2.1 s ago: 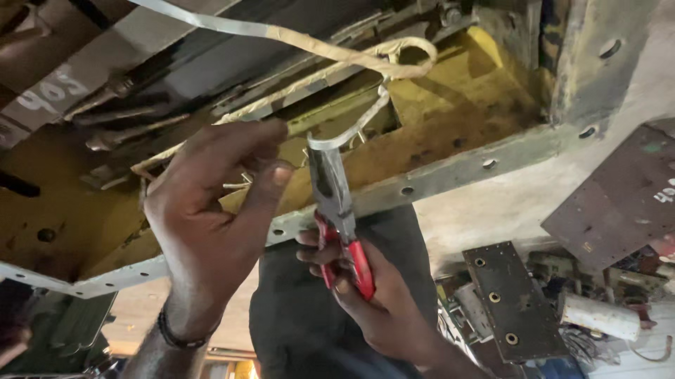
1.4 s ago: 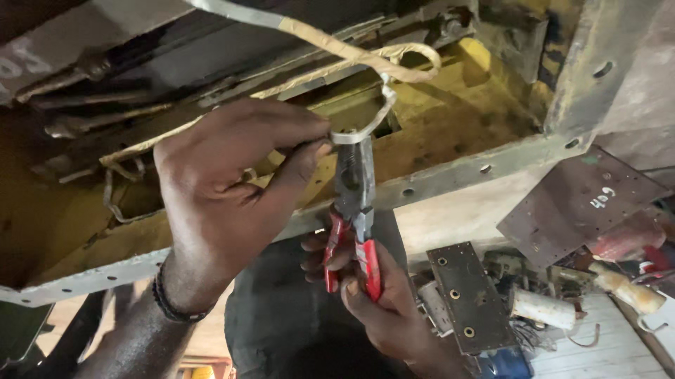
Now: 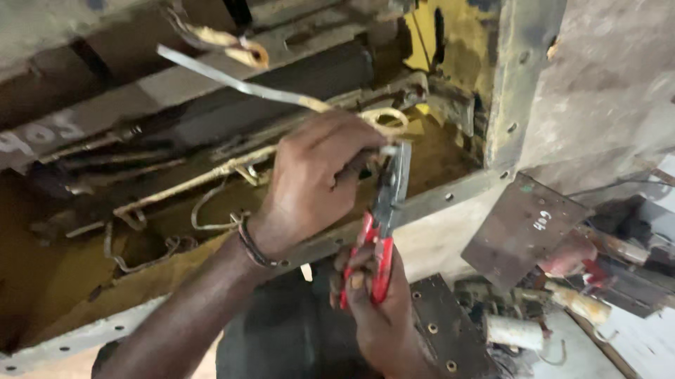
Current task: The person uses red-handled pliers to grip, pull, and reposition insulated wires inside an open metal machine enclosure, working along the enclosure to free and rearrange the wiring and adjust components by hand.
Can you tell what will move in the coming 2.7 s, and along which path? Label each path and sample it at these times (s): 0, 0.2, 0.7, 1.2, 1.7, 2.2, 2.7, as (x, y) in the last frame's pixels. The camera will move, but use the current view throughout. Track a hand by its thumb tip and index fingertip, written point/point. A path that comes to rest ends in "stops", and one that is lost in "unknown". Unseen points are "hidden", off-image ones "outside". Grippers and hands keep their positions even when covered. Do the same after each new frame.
red-handled pliers: (382, 219) (377, 233) (363, 234) (337, 237) (346, 243) (326, 262) (320, 230)
short silver wire lead: (388, 148) (379, 152) (370, 151) (356, 156) (355, 168) (358, 169) (348, 164)
left hand: (358, 154)/(375, 138) (348, 160)/(352, 143) (360, 160)/(330, 171) (331, 173)/(319, 176) (317, 173)/(320, 173) (291, 183)/(297, 167) (359, 255)/(324, 231)
right hand: (351, 275)/(355, 255) (370, 288)/(360, 261) (371, 291)/(343, 259) (341, 285)/(324, 272) (351, 292)/(328, 262) (356, 315)/(314, 305) (330, 299)/(308, 268)

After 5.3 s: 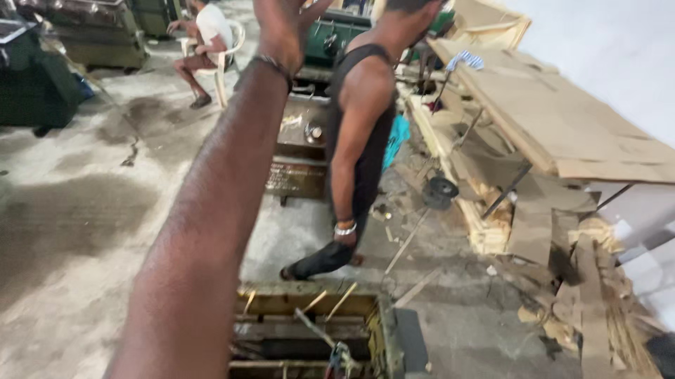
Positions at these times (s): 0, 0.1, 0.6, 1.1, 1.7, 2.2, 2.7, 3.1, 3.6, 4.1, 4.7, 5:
red-handled pliers: (336, 365) (330, 374) outside outside outside outside outside outside outside outside outside outside
short silver wire lead: hidden hidden hidden hidden hidden hidden hidden hidden hidden (346, 370) (349, 377) outside
left hand: (349, 48)/(332, 34) (318, 117)/(299, 108) outside outside outside outside outside outside outside/(316, 378) (347, 349)/(348, 359) (351, 355)/(351, 365) (358, 363)/(359, 370)
right hand: (336, 346)/(311, 353) (329, 355)/(303, 363) (330, 376)/(313, 378) outside outside/(308, 378) outside/(306, 378) outside outside outside outside outside outside

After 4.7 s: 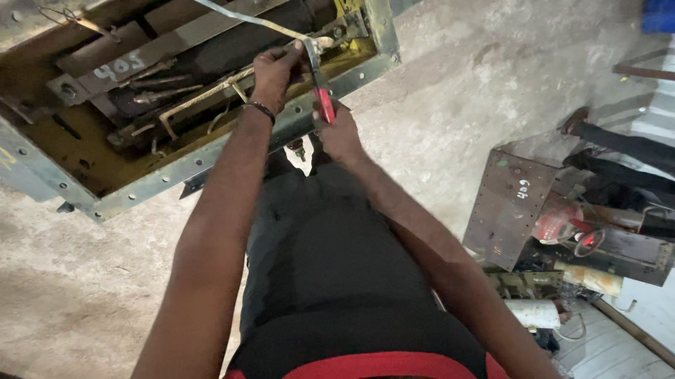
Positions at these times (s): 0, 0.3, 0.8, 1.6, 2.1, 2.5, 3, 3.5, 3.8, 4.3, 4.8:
red-handled pliers: (321, 84) (332, 90) (321, 84) (314, 108) (303, 91) (294, 92) (293, 96) (294, 96) (292, 97) (292, 95) (294, 116)
short silver wire lead: (308, 51) (320, 52) (309, 48) (292, 51) (309, 44) (312, 52) hidden hidden hidden hidden hidden
left hand: (305, 32)/(310, 44) (319, 38)/(322, 46) (306, 34)/(313, 37) (276, 47)/(279, 55) (291, 56)/(288, 61) (318, 93)/(280, 97) (311, 111)/(305, 136) (307, 109)/(307, 128) (305, 106)/(310, 122) (301, 103)/(314, 122) (234, 112)/(241, 120)
right hand: (312, 110)/(315, 100) (327, 118)/(334, 102) (322, 119)/(332, 98) (323, 122)/(308, 109) (300, 104)/(294, 88) (288, 113)/(282, 103) (283, 120)/(275, 117) (286, 116)/(287, 111) (286, 120)/(290, 111) (285, 123)/(290, 122) (294, 137)/(291, 122)

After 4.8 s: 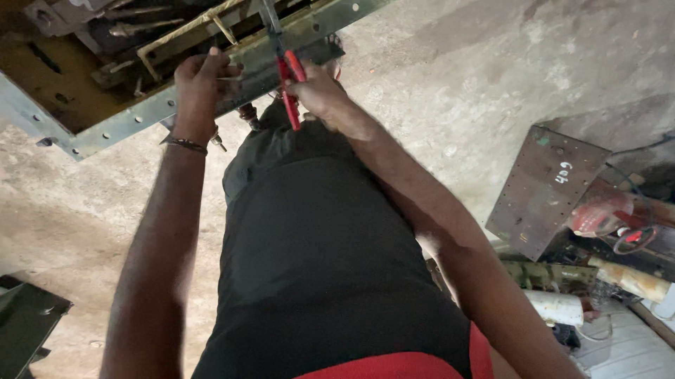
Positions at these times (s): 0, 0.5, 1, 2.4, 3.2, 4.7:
red-handled pliers: (284, 58) (301, 45) (282, 40) (289, 34) (365, 14) (281, 44)
short silver wire lead: hidden hidden hidden hidden (291, 12) (295, 72)
left hand: (215, 49)/(227, 61) (243, 14)/(251, 26) (231, 37)/(242, 45) (294, 66)/(272, 58) (258, 29)/(260, 28) (289, 76)/(274, 71)
right hand: (283, 82)/(282, 66) (311, 60)/(299, 41) (273, 49)/(265, 39) (281, 49)/(275, 54) (374, 47)/(370, 16) (294, 52)/(291, 32)

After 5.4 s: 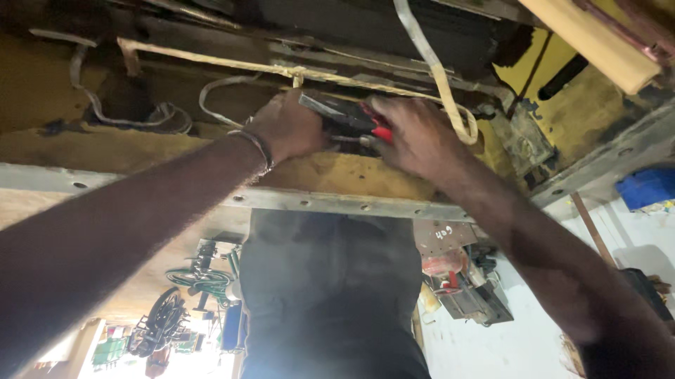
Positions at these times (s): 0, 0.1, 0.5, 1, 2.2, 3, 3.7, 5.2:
red-handled pliers: (356, 118) (354, 116) (348, 118) (359, 110) (471, 176) (433, 168) (431, 169) (417, 169)
short silver wire lead: (346, 138) (347, 139) (343, 143) (368, 145) (390, 138) (393, 129) (390, 125) (390, 125)
left hand: (331, 137)/(324, 119) (334, 141)/(325, 123) (324, 143)/(322, 139) (348, 208)/(336, 155) (341, 224)/(348, 159) (345, 217)/(302, 180) (343, 218)/(336, 151) (353, 212)/(324, 173)
right hand: (370, 141)/(369, 102) (369, 142)/(367, 106) (365, 140)/(366, 108) (392, 136)/(375, 97) (487, 223)/(481, 156) (448, 202)/(445, 152) (445, 210)/(446, 179) (435, 213)/(434, 170)

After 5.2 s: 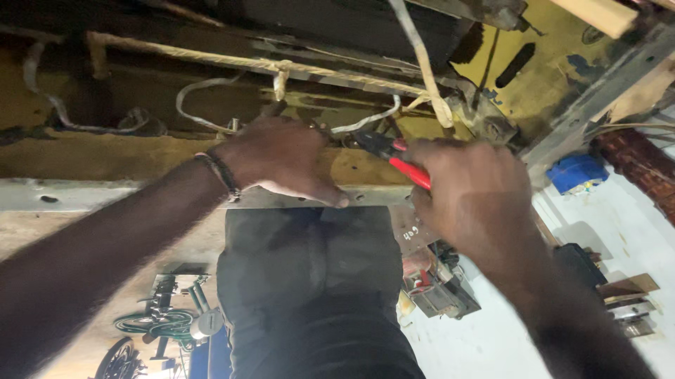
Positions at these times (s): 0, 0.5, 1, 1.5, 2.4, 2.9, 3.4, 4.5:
red-handled pliers: (397, 158) (392, 162) (419, 164) (438, 175) (434, 234) (393, 236) (330, 221) (360, 221)
long paper-wrapped wire with bare end: (427, 74) (427, 74) (427, 74) (427, 74) (523, 174) (517, 171) (415, 166) (405, 149)
left hand: (339, 207)/(303, 174) (342, 198)/(310, 151) (340, 195)/(309, 161) (341, 190)/(317, 139) (495, 170)/(470, 182) (447, 177)/(433, 175) (297, 212)/(297, 213) (348, 181)/(335, 199)
right hand: (417, 197)/(411, 158) (400, 197)/(401, 167) (430, 198)/(435, 163) (448, 212)/(467, 172) (434, 272)/(420, 240) (397, 283)/(381, 229) (321, 274)/(317, 217) (353, 268)/(347, 242)

